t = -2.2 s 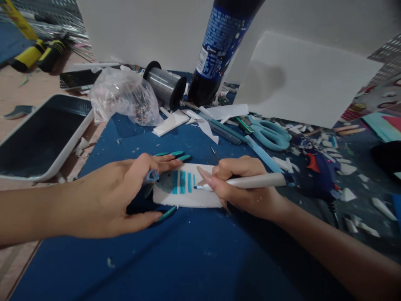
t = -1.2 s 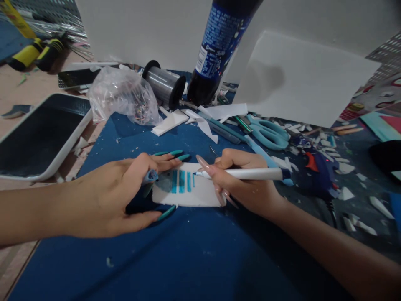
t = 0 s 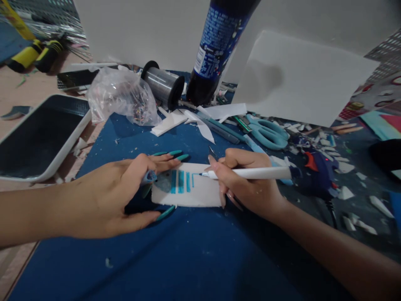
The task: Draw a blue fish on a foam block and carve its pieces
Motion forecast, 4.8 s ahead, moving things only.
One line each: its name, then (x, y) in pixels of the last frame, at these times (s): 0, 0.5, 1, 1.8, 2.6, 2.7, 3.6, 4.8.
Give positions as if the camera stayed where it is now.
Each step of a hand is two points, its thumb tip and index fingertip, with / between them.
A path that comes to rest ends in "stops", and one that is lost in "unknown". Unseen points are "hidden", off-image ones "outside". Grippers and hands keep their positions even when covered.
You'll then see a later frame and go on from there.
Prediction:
white marker with blue tip: (249, 173) (250, 175) (250, 178) (247, 182) (245, 176) (246, 180) (244, 181) (250, 177)
right hand: (208, 160)/(238, 186) (204, 166)/(240, 188) (204, 170)/(239, 195) (206, 173)/(241, 193) (205, 165)/(234, 185) (204, 169)/(234, 188) (203, 174)/(235, 192) (206, 168)/(239, 188)

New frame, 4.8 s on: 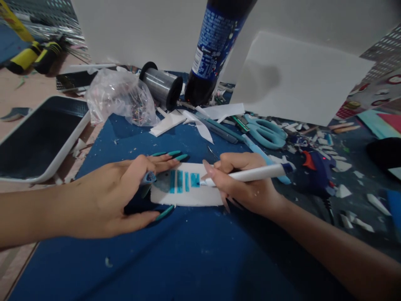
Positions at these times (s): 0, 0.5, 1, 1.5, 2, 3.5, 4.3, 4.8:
white foam block with blue fish drawing: (185, 185) (185, 185) (185, 185) (185, 185) (185, 185) (185, 185) (193, 214) (201, 217)
white marker with blue tip: (247, 176) (246, 173) (239, 173) (246, 173) (249, 172) (248, 174) (260, 165) (257, 170)
blue marker cap: (149, 177) (149, 177) (149, 178) (149, 177) (149, 178) (149, 178) (129, 210) (129, 233)
left hand: (160, 205)/(164, 179) (158, 205)/(163, 177) (161, 202)/(165, 174) (163, 208)/(165, 174) (164, 210)/(168, 174) (163, 206)/(167, 173) (146, 232)/(139, 214) (134, 235)/(132, 244)
right hand: (205, 167)/(237, 187) (201, 163)/(232, 181) (199, 163)/(224, 184) (206, 162)/(235, 183) (208, 161)/(238, 185) (203, 166)/(239, 186) (210, 137)/(222, 152) (223, 145)/(229, 160)

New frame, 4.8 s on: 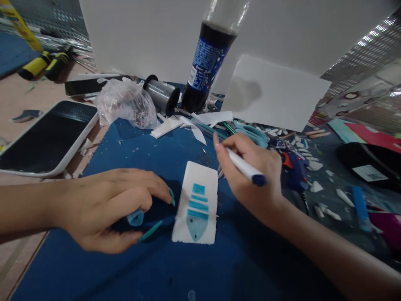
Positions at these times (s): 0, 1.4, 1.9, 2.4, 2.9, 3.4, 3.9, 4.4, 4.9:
white marker with blue tip: (241, 165) (233, 176) (233, 176) (233, 177) (233, 177) (234, 177) (237, 177) (241, 175) (244, 174)
blue marker cap: (135, 217) (145, 218) (141, 215) stops
left hand: (138, 221)/(140, 223) (137, 216)/(150, 218) (142, 221)/(146, 217) (144, 220)/(154, 216) (140, 211)/(153, 213) (144, 220)/(158, 216) (144, 219)/(155, 214) (142, 215)/(156, 215) (140, 205)/(151, 214)
right hand: (215, 145)/(219, 157) (196, 168)/(225, 181) (195, 168)/(225, 181) (195, 169)/(224, 180) (196, 170)/(226, 179) (198, 169)/(229, 178) (202, 167)/(234, 179) (208, 166)/(240, 177) (205, 167)/(239, 181)

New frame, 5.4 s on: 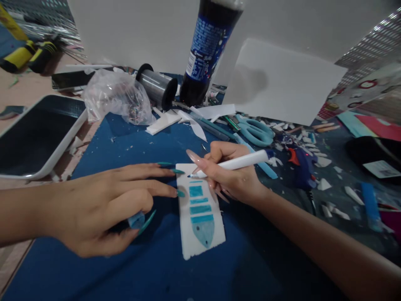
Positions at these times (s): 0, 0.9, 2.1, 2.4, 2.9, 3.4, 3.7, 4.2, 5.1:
white marker with blue tip: (232, 165) (231, 166) (223, 162) (224, 163) (227, 165) (236, 168) (239, 168) (239, 166) (248, 164)
blue marker cap: (137, 220) (140, 215) (142, 213) (146, 213) stops
left hand: (135, 209)/(140, 221) (136, 214)/(145, 218) (136, 215)/(144, 219) (137, 214)/(155, 214) (138, 213)/(156, 211) (137, 215)/(155, 214) (136, 214)/(152, 216) stops
right hand: (189, 158)/(219, 172) (193, 161)/(228, 171) (181, 158)/(212, 171) (186, 157)/(214, 171) (194, 156)/(225, 172) (203, 158)/(234, 174) (204, 159)/(236, 175) (200, 159)/(233, 173) (206, 150)/(239, 173)

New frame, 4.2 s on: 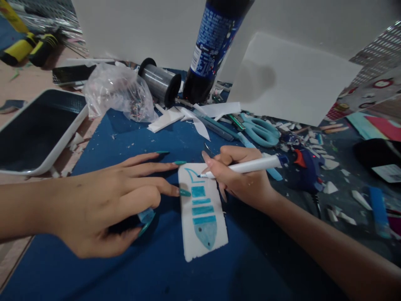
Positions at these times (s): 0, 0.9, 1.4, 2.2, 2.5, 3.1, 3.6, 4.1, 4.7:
white marker with blue tip: (244, 167) (253, 165) (253, 167) (252, 171) (252, 171) (249, 166) (252, 166) (250, 169) (250, 172)
right hand: (203, 159)/(238, 175) (209, 149)/(243, 175) (208, 150)/(242, 177) (209, 158)/(240, 186) (206, 161)/(242, 187) (202, 153)/(241, 176) (210, 151)/(240, 177) (207, 155)/(241, 178) (206, 158)/(243, 179)

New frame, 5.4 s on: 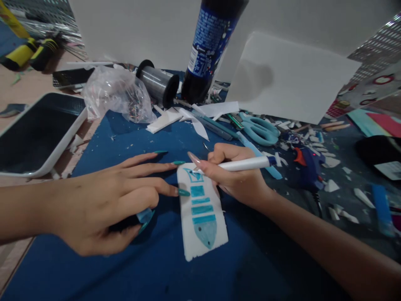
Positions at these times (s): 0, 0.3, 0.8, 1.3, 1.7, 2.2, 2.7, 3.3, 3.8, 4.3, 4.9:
white marker with blue tip: (234, 166) (232, 166) (234, 166) (237, 165) (235, 165) (237, 167) (238, 170) (243, 165) (248, 166) (240, 170) (245, 168)
right hand: (192, 160)/(224, 171) (189, 163)/(219, 172) (193, 164)/(224, 173) (194, 160)/(227, 172) (195, 156)/(226, 172) (197, 162)/(229, 173) (198, 165)/(233, 174) (201, 159)/(238, 170) (205, 158)/(243, 171) (199, 162)/(235, 175) (203, 161)/(242, 173)

